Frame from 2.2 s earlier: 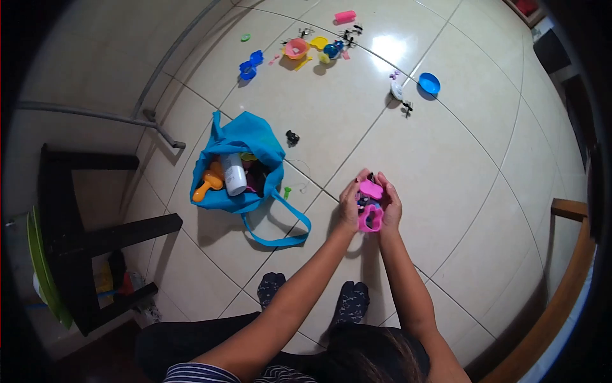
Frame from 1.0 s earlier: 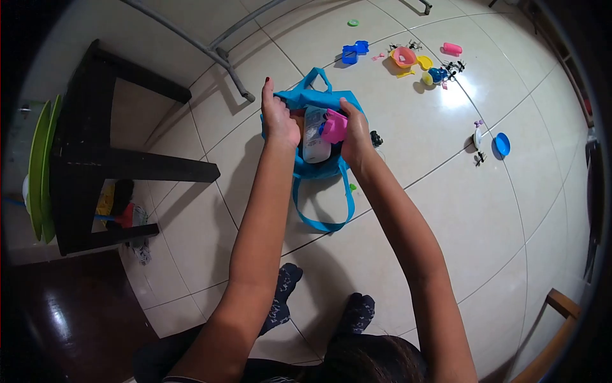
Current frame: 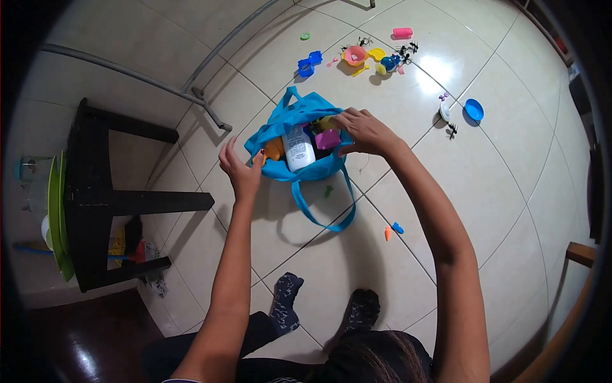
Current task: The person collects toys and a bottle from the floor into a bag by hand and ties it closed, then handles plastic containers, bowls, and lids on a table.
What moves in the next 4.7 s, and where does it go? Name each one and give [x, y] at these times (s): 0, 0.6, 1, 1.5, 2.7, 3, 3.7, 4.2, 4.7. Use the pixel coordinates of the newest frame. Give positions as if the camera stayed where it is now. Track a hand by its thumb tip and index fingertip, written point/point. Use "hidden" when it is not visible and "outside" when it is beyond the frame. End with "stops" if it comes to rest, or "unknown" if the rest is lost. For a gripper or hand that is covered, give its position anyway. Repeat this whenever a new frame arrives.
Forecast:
blue fabric tote bag: [298, 139] [265, 137] [271, 159] stops
small blue plastic bowl: [473, 110] [473, 110] [473, 110] [473, 110] [428, 135] [403, 179] [403, 179] [396, 227] [334, 235]
bunch of blue, white and black toys: [388, 63] [388, 63] [388, 63] [388, 63] [388, 63] [387, 65] [425, 158] [405, 187] [331, 180]
left hand: [256, 152]/[244, 138] [220, 131]/[215, 131] [259, 165]/[254, 140] [374, 217]/[366, 193] [406, 142]/[392, 119] [400, 136]/[387, 115] [413, 148]/[417, 134] [394, 184]/[398, 170] [306, 180]/[312, 161]
right hand: [342, 155]/[332, 121] [316, 120]/[318, 123] [342, 131]/[345, 126] [391, 208]/[393, 196] [424, 122]/[419, 117] [382, 58]/[393, 51] [457, 133]/[455, 130] [428, 176]/[411, 168] [350, 152]/[325, 158]

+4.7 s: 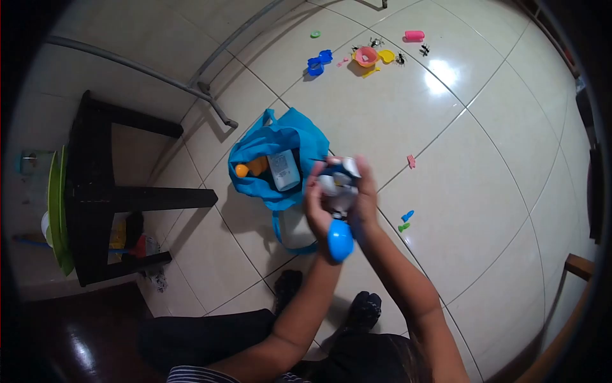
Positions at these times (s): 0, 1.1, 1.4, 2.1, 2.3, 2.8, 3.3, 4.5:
small blue plastic bowl: [339, 239] [295, 183] stops
bunch of blue, white and black toys: [339, 185] [287, 149] [287, 149] hidden hidden hidden hidden hidden
pink and yellow toy pot: [365, 57] [365, 57] [365, 57] [365, 57] [366, 57] [378, 95] stops
blue hinged toy mold: [319, 63] [319, 63] [319, 63] [319, 63] [319, 63] [319, 63] [322, 72] [360, 71]
small green cap: [315, 34] [315, 34] [315, 34] [315, 34] [315, 34] [315, 34] [310, 70] [365, 77]
left hand: [315, 185]/[322, 165] [358, 183]/[343, 151] [387, 170]/[374, 146] [359, 69]/[331, 57] [361, 67]/[331, 54] [352, 65]/[343, 58] [352, 67]/[347, 73] [361, 67]/[351, 56]
right hand: [361, 158]/[335, 163] [417, 159]/[446, 143] [387, 205]/[414, 180] [388, 45]/[398, 37] [361, 42]/[361, 36] [332, 19]/[333, 16] [321, 70]/[313, 65] [393, 36]/[385, 40]

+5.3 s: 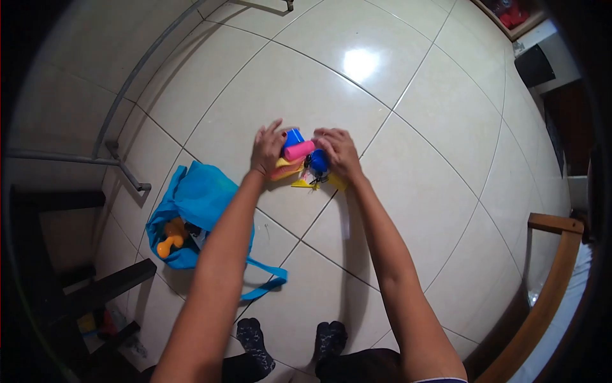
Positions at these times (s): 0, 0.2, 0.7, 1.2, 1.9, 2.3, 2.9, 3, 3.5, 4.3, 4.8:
blue fabric tote bag: [189, 213] [189, 213] [189, 213] [189, 213] [189, 213] [189, 213] [189, 213] [189, 213] [207, 226] [240, 320] [201, 359]
pink and yellow toy pot: [287, 168] [304, 202] [319, 255] [186, 245] [203, 259] [203, 259] [203, 259] [203, 259] [203, 259] hidden hidden
blue hinged toy mold: [296, 140] [304, 172] [307, 218] [162, 221] [189, 225] [189, 225] [189, 225] [189, 225] [189, 225] hidden hidden
pink toy cylinder: [299, 150] [309, 184] [318, 230] [176, 216] [208, 233] [208, 233] [208, 233] [208, 233] [208, 233] hidden hidden
yellow toy lid: [337, 180] [339, 231] [339, 231] [339, 231] [339, 231] [326, 253] [221, 244] [187, 232] [188, 241] hidden hidden
left hand: [284, 138]/[290, 130] [293, 173]/[300, 161] [288, 231]/[295, 214] [151, 232]/[161, 217] [298, 271]/[294, 252] [308, 263]/[304, 247] [132, 237]/[126, 230] [137, 218]/[142, 216] [166, 203]/[179, 209] [62, 244]/[70, 260] unknown
right hand: [321, 143]/[317, 139] [319, 174]/[313, 168] [329, 220]/[312, 209] [161, 213]/[165, 216] [314, 203]/[310, 193] [330, 267]/[328, 260] [189, 245]/[198, 257] [165, 227]/[171, 234] [260, 300]/[265, 296] [478, 357]/[462, 359] unknown

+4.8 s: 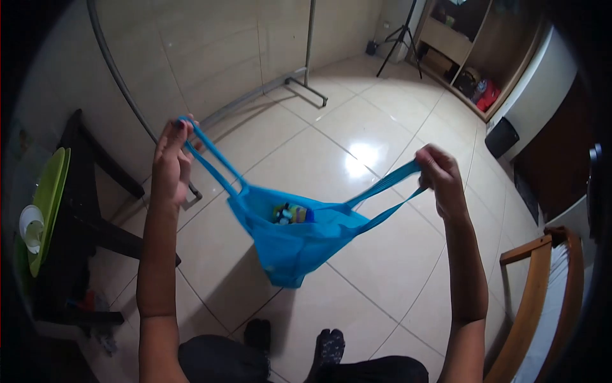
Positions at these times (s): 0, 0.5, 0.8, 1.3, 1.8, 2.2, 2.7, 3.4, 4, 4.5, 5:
blue fabric tote bag: [295, 233] [264, 245] [268, 243] [272, 241] [282, 244] [296, 253] [281, 245] [285, 249] [290, 244] stops
left hand: [181, 123]/[187, 121] [182, 173]/[193, 171] [174, 183]/[183, 176] [188, 187]/[190, 162] [210, 168]/[200, 143] [326, 229]/[316, 168] [291, 171]/[289, 191] [280, 234]/[262, 225] [252, 298]/[238, 295] [245, 254]/[243, 256] [258, 260]/[255, 260]
right hand: [420, 150]/[417, 163] [287, 221]/[282, 218] [298, 255]/[301, 254] [287, 251]/[295, 248] [350, 259]/[344, 253] [315, 193]/[316, 176] [298, 195]/[297, 187] [292, 222]/[286, 215] [334, 192]/[336, 195] [320, 224]/[314, 211] [314, 244]/[313, 238]

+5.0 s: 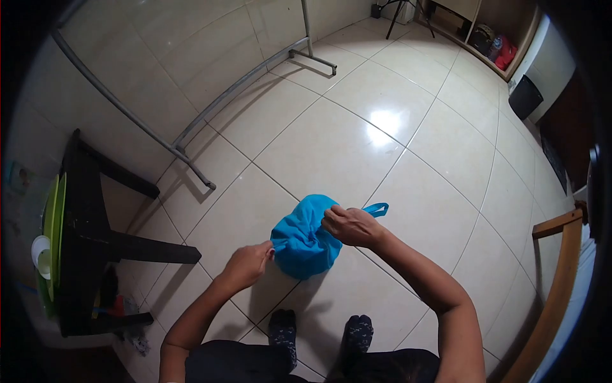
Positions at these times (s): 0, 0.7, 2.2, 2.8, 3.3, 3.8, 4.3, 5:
left hand: [270, 253]/[268, 254] [304, 226]/[310, 230] [308, 226]/[305, 218] [306, 225]/[301, 221] [308, 228]/[303, 222] [304, 230]/[302, 227] [299, 231]/[298, 228] [301, 241]/[300, 239]
right hand: [332, 229]/[330, 223] [338, 235]/[337, 235] [323, 223]/[323, 219] [319, 220]/[321, 208] [312, 239]/[308, 235] [315, 233]/[315, 223] [309, 240]/[310, 232] [309, 236]/[310, 230]

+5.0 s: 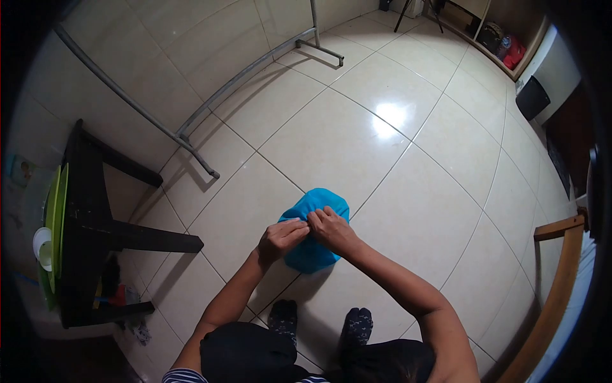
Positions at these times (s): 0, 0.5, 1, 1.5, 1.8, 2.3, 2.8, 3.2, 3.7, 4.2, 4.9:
left hand: [305, 232]/[304, 230] [305, 231]/[304, 228] [313, 235]/[309, 230] [305, 233]/[305, 234] [307, 238]/[309, 239] [306, 226]/[304, 227] [302, 223]/[298, 222] [300, 224]/[298, 218] [304, 233]/[297, 231] [312, 234]/[310, 229] [302, 237]/[293, 232]
right hand: [312, 227]/[314, 221] [320, 228]/[319, 218] [323, 225]/[324, 216] [321, 219]/[322, 227] [322, 231]/[321, 235] [322, 220]/[321, 218] [321, 224]/[321, 224] [316, 228]/[317, 228] [320, 227]/[321, 228] stops

